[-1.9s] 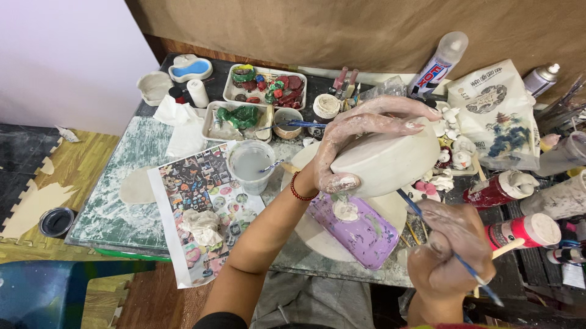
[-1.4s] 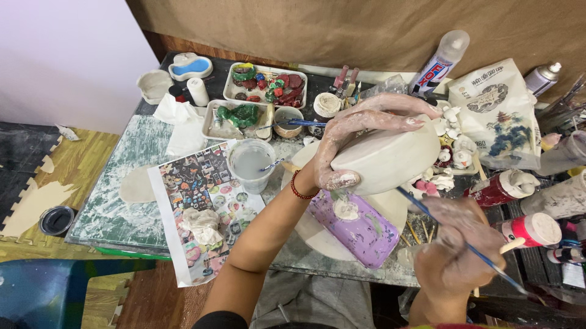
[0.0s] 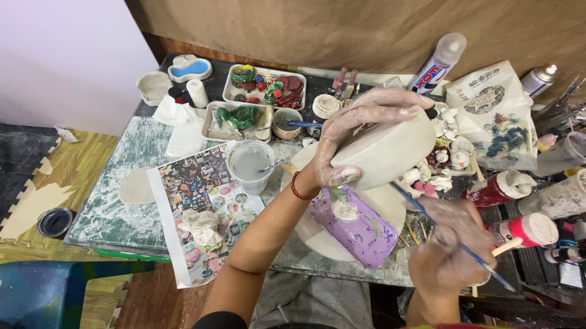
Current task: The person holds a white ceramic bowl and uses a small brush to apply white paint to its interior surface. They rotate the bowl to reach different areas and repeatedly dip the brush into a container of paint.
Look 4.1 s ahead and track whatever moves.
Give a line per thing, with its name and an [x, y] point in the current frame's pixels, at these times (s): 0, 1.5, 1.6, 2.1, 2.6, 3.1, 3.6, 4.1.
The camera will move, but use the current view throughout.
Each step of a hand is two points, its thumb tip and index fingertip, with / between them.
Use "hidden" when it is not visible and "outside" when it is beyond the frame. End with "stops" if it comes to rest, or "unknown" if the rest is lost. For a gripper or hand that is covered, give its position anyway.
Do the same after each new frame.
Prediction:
white ceramic bowl: [385, 151] [387, 136] [386, 137] [384, 154] [385, 158] [386, 158] [387, 157] [398, 135]
blue-handled paintbrush: [451, 236] [461, 214] [452, 222] [450, 247] [455, 248] [434, 246] [448, 251] [501, 200]
left hand: [354, 171]/[406, 119] [363, 148]/[403, 102] [360, 149]/[403, 104] [347, 178]/[401, 119] [335, 178]/[404, 137] [342, 176]/[405, 135] [354, 171]/[398, 118] [351, 120]/[393, 79]
right hand: [440, 225]/[440, 210] [465, 218]/[469, 205] [456, 212]/[457, 207] [438, 242]/[424, 222] [446, 239]/[445, 230] [432, 238]/[428, 224] [446, 257]/[452, 245] [409, 206]/[472, 215]

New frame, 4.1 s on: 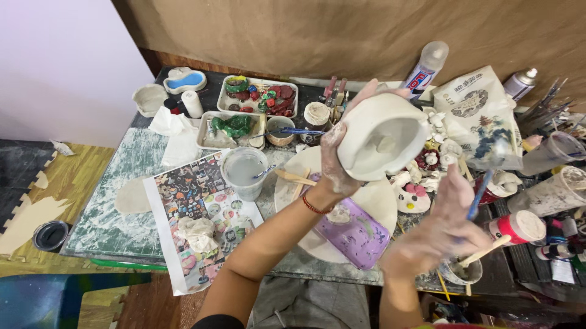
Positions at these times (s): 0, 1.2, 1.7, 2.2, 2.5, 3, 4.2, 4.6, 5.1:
white ceramic bowl: [382, 137] [403, 158] [395, 156] [397, 154] [392, 151] [401, 163] [398, 155] stops
blue-handled paintbrush: [480, 194] [511, 263] [390, 233] [379, 228] [398, 231] [434, 255] [434, 234] [422, 238] [425, 233]
left hand: [337, 124]/[376, 85] [398, 155]/[422, 129] [401, 155]/[418, 130] [398, 150]/[416, 129] [387, 145]/[414, 123] [389, 165]/[421, 135] [386, 155]/[416, 126] [391, 158]/[414, 123] [399, 153]/[412, 121]
right hand: [395, 204]/[454, 210] [523, 285]/[502, 249] [390, 234]/[392, 229] [375, 223]/[372, 224] [424, 227]/[410, 233] [435, 255]/[432, 241] [431, 236]/[424, 219] [417, 236]/[412, 228] [424, 224]/[421, 217]

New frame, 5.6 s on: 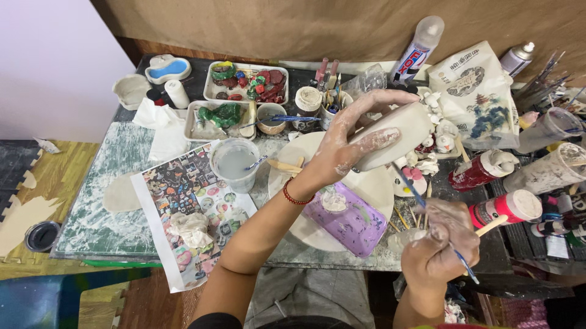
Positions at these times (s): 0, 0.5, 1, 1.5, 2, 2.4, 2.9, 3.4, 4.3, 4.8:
white ceramic bowl: [391, 137] [391, 141] [392, 141] [392, 139] [389, 139] [388, 139] [390, 145] [392, 149] [389, 149] [389, 153]
blue-handled paintbrush: [435, 221] [426, 221] [428, 221] [426, 228] [424, 204] [429, 209] [442, 235] [419, 223] [437, 244] [417, 234]
left hand: [392, 137]/[406, 105] [389, 139]/[409, 109] [390, 141]/[411, 113] [388, 138]/[408, 113] [387, 134]/[407, 112] [387, 132]/[407, 110] [383, 144]/[412, 119] [382, 149]/[413, 124] [371, 147]/[410, 122] [367, 155]/[413, 128]
right hand: [442, 217]/[437, 208] [427, 216]/[421, 202] [419, 209]/[416, 198] [424, 215]/[422, 205] [419, 201]/[417, 190] [424, 200]/[422, 196] [425, 227]/[437, 213] [413, 219]/[414, 206] [435, 236]/[441, 224] [403, 225]/[407, 219]

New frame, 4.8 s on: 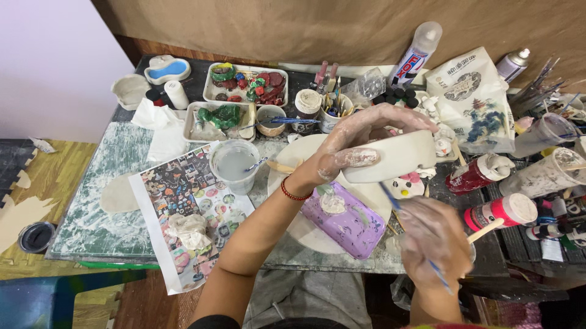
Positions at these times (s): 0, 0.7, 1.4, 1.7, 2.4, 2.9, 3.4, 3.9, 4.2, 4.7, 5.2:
white ceramic bowl: [390, 156] [391, 155] [389, 154] [390, 153] [389, 148] [389, 144] [387, 141] [386, 137] [387, 139] [386, 136] [392, 156]
blue-handled paintbrush: [416, 237] [419, 237] [426, 246] [417, 242] [436, 228] [434, 233] [421, 230] [435, 242] [412, 222] [435, 255] [417, 259]
left hand: [369, 157]/[413, 132] [373, 155]/[414, 133] [376, 155]/[412, 128] [373, 151]/[412, 127] [365, 147]/[409, 120] [362, 139]/[407, 111] [351, 129]/[402, 105] [352, 125]/[399, 100] [351, 122]/[402, 101] [353, 120]/[397, 96] [376, 177]/[405, 128]
right hand: [402, 227]/[406, 222] [402, 226]/[406, 218] [411, 234]/[424, 240] [403, 240]/[409, 235] [450, 244]/[453, 228] [450, 256]/[462, 250] [439, 248]/[445, 248] [435, 265]/[451, 255] [423, 245]/[426, 232] [433, 265]/[439, 251] [414, 258]/[422, 235]

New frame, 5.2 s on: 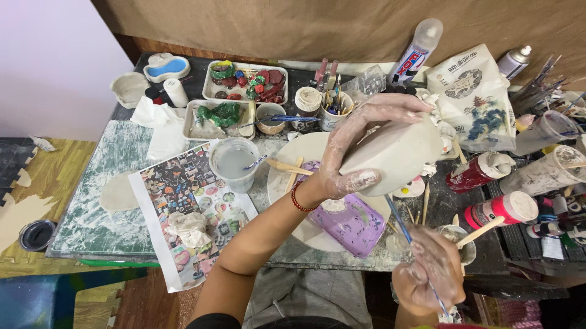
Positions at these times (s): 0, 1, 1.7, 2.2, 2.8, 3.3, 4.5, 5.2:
white ceramic bowl: [392, 154] [392, 160] [384, 157] [384, 156] [386, 155] [387, 149] [377, 130] [373, 126]
blue-handled paintbrush: [418, 258] [435, 263] [434, 254] [418, 246] [441, 255] [423, 234] [433, 236] [458, 241]
left hand: [375, 176]/[405, 127] [373, 184]/[405, 133] [351, 177]/[397, 132] [349, 170]/[398, 131] [363, 168]/[402, 128] [363, 164]/[401, 120] [334, 107]/[390, 87] [327, 96]/[387, 85]
right hand: [414, 257]/[422, 234] [410, 258]/[418, 237] [422, 237]/[420, 220] [406, 227]/[404, 221] [427, 236]/[422, 223] [415, 226]/[416, 217] [417, 269]/[439, 255] [483, 254]/[480, 243]

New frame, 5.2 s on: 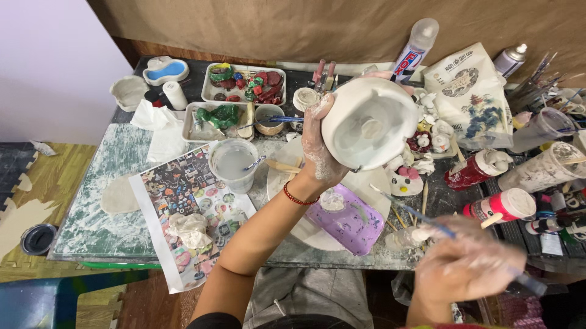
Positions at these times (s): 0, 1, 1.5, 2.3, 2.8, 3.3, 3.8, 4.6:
white ceramic bowl: [370, 124] [377, 127] [376, 127] [381, 133] [383, 135] [382, 134] [383, 136] [386, 138]
blue-handled paintbrush: [455, 237] [441, 261] [409, 261] [460, 236] [452, 216] [451, 246] [440, 229] [436, 219]
left hand: [324, 94]/[383, 83] [337, 93]/[397, 87] [332, 91]/[394, 90] [337, 94]/[399, 97] [341, 94]/[406, 101] [341, 93]/[405, 99] [342, 93]/[408, 102] [345, 96]/[412, 102]
right hand: [480, 250]/[477, 239] [404, 256]/[423, 245] [403, 260]/[418, 252] [482, 266]/[483, 251] [490, 236]/[468, 230] [466, 268]/[469, 253] [458, 252]/[457, 243] [454, 240]/[450, 233]

